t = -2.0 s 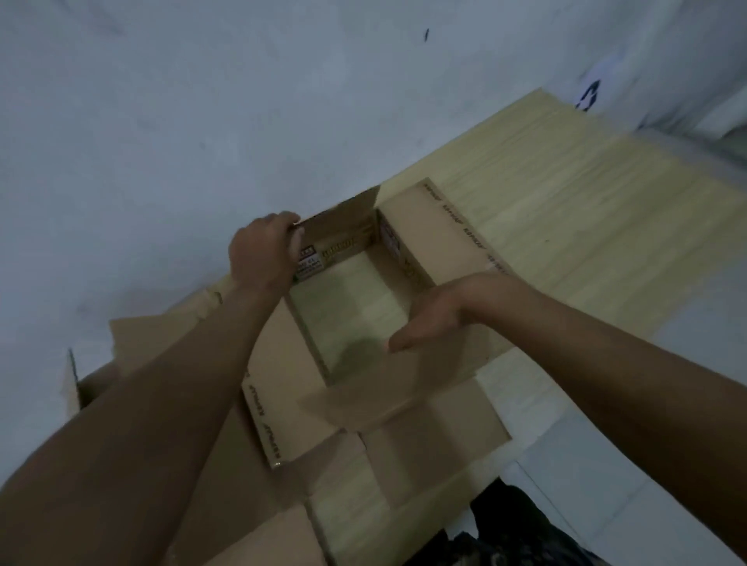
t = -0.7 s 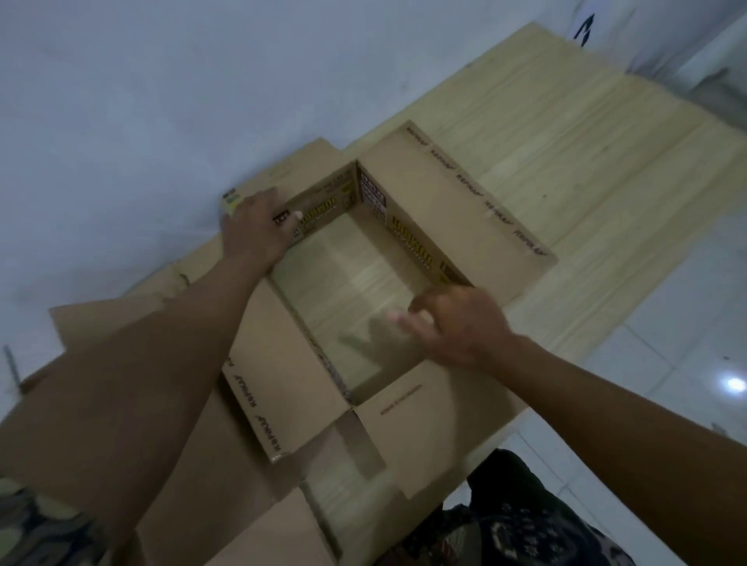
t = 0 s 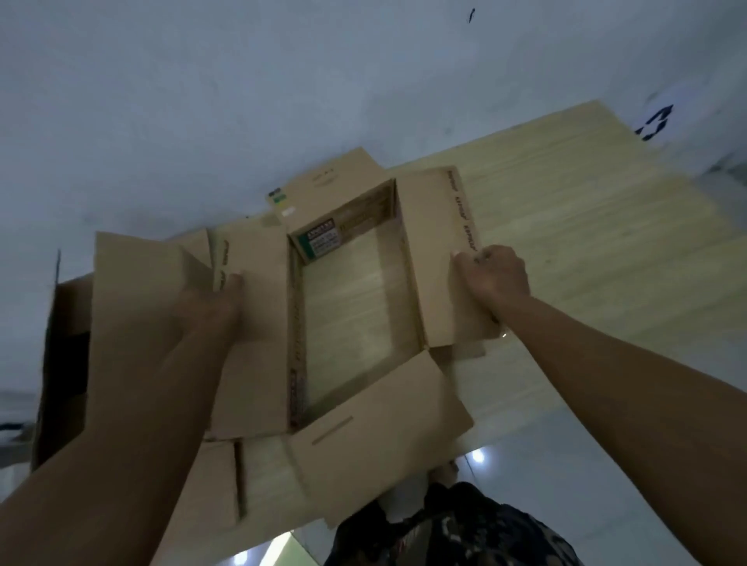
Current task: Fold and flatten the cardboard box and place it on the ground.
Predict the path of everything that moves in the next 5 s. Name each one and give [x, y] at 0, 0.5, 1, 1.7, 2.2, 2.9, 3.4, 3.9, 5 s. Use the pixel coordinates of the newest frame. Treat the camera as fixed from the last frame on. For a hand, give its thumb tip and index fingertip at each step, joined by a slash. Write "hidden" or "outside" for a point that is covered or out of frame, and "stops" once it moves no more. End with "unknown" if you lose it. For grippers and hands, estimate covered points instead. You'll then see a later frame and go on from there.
cardboard box with black print and clear tape: [356, 321] [374, 311] [381, 326] [430, 324] [472, 334] [545, 292] [529, 285] [468, 306] [515, 310]
left hand: [242, 271]/[211, 291] [327, 257]/[334, 261] [387, 299]/[395, 323] [299, 265]/[338, 308] [370, 229]/[344, 244] [446, 222]/[431, 238] [432, 217]/[414, 230] [384, 230]/[365, 237] [446, 225]/[428, 235]
right hand: [455, 250]/[472, 263] [440, 214]/[429, 219] [422, 255]/[408, 245] [519, 220]/[492, 215] [563, 238]/[550, 236] [568, 197]/[613, 180] [560, 188]/[591, 181] [515, 232]/[525, 241] [579, 231]/[585, 236]

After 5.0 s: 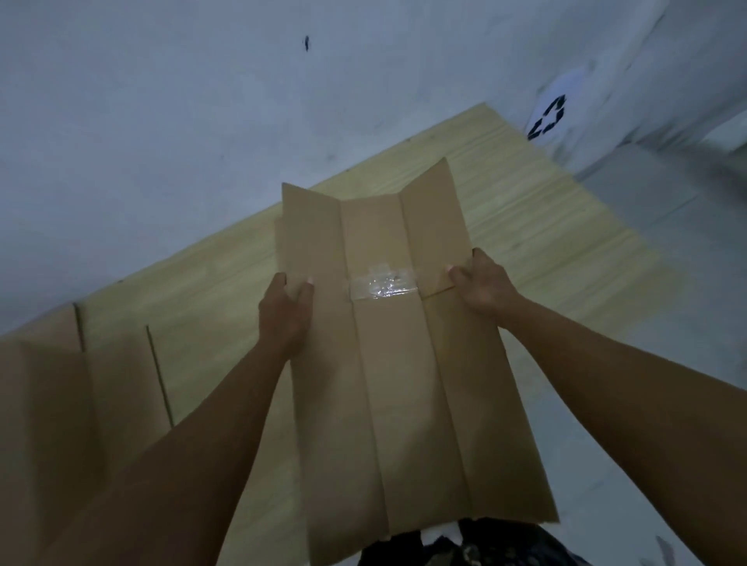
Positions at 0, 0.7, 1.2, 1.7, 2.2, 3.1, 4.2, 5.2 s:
cardboard box with black print and clear tape: [397, 356] [702, 214] outside outside [644, 209] [541, 268] [606, 219] hidden
left hand: [310, 278]/[298, 289] [624, 106]/[588, 122] [706, 52]/[668, 74] [695, 93]/[684, 111] [597, 186]/[588, 205] [498, 256]/[499, 267] [573, 193]/[557, 193] [611, 60]/[554, 33]
right hand: [449, 263]/[461, 263] outside outside outside [655, 158]/[658, 164] [545, 229]/[550, 228] [591, 182]/[580, 178] [622, 38]/[581, 6]

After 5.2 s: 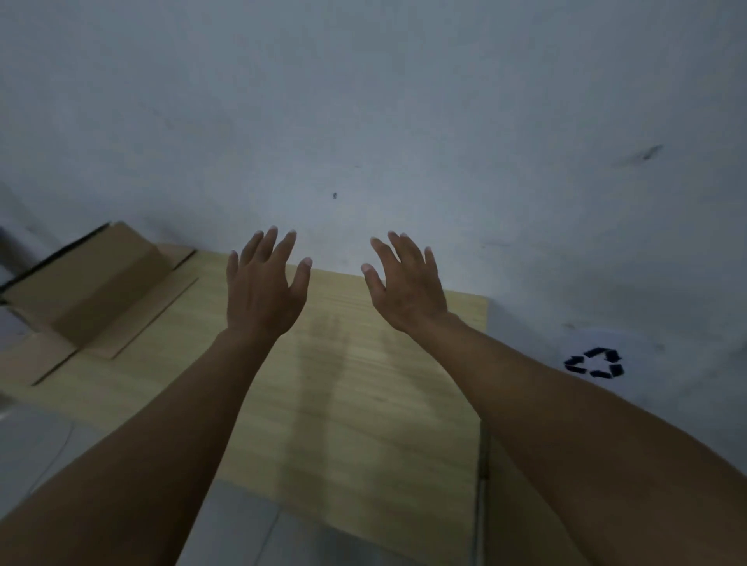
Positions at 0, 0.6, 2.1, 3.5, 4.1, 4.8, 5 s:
cardboard box with green print: [93, 298] [93, 298] [89, 292] [118, 303] [94, 291] [109, 314] [115, 310]
left hand: [305, 260]/[289, 232] [135, 242]/[133, 232] [36, 250]/[52, 245] [77, 260]/[77, 261] [89, 234]/[97, 229] [132, 248]/[146, 237] [134, 245]/[136, 248]
right hand: [368, 264]/[376, 238] [207, 242]/[222, 226] [90, 258]/[116, 239] [118, 273]/[139, 274] [54, 261]/[54, 272] outside/[40, 318] [10, 308]/[35, 325]

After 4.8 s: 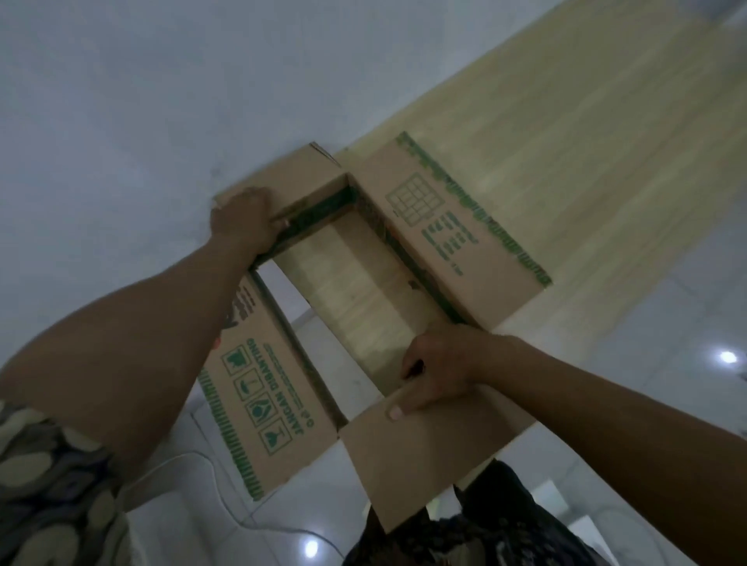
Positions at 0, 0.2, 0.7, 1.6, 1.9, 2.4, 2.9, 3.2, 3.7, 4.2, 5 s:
cardboard box with green print: [368, 321] [364, 311] [353, 313] [391, 320] [404, 296] [445, 275] [482, 225] [477, 242] [493, 235] [511, 245] [617, 156]
left hand: [290, 221]/[264, 199] [286, 214]/[275, 226] [259, 233]/[211, 218] [286, 263]/[303, 276] [411, 232]/[419, 236] [387, 218]/[368, 227] [354, 156]/[382, 190] [359, 171]/[363, 199] [389, 168]/[396, 191] [427, 217]/[398, 241] [541, 74]/[505, 98]
right hand: [387, 414]/[399, 378] [391, 404]/[433, 374] [408, 293]/[423, 291] [441, 171]/[426, 176] [405, 140]/[392, 170] [474, 173]/[454, 149] [569, 110]/[517, 105] [552, 124]/[538, 110] [539, 111]/[543, 139] [518, 157]/[539, 161] [677, 45]/[679, 67]

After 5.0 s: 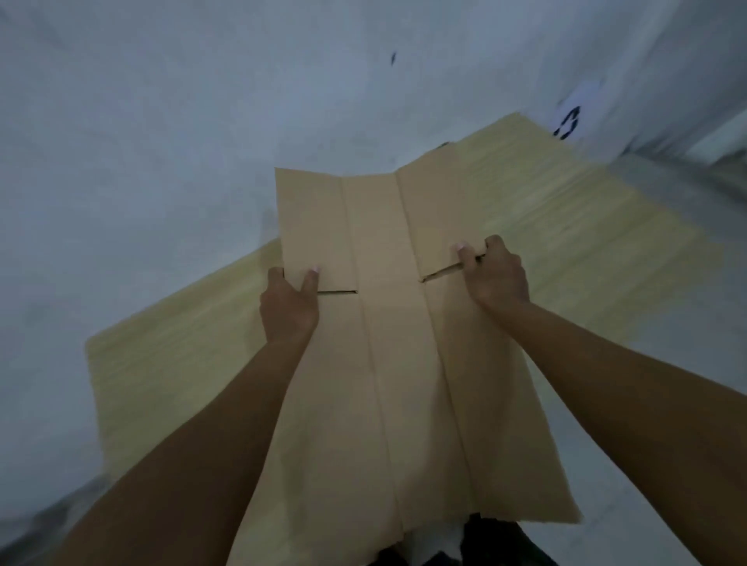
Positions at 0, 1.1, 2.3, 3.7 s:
cardboard box with green print: [403, 344] outside [690, 190] [561, 268]
left hand: [314, 264]/[294, 277] [743, 74]/[698, 90] [636, 182]/[623, 200] [532, 256]/[517, 257]
right hand: [462, 242]/[481, 256] outside [696, 146]/[702, 157] [560, 235]/[559, 227]

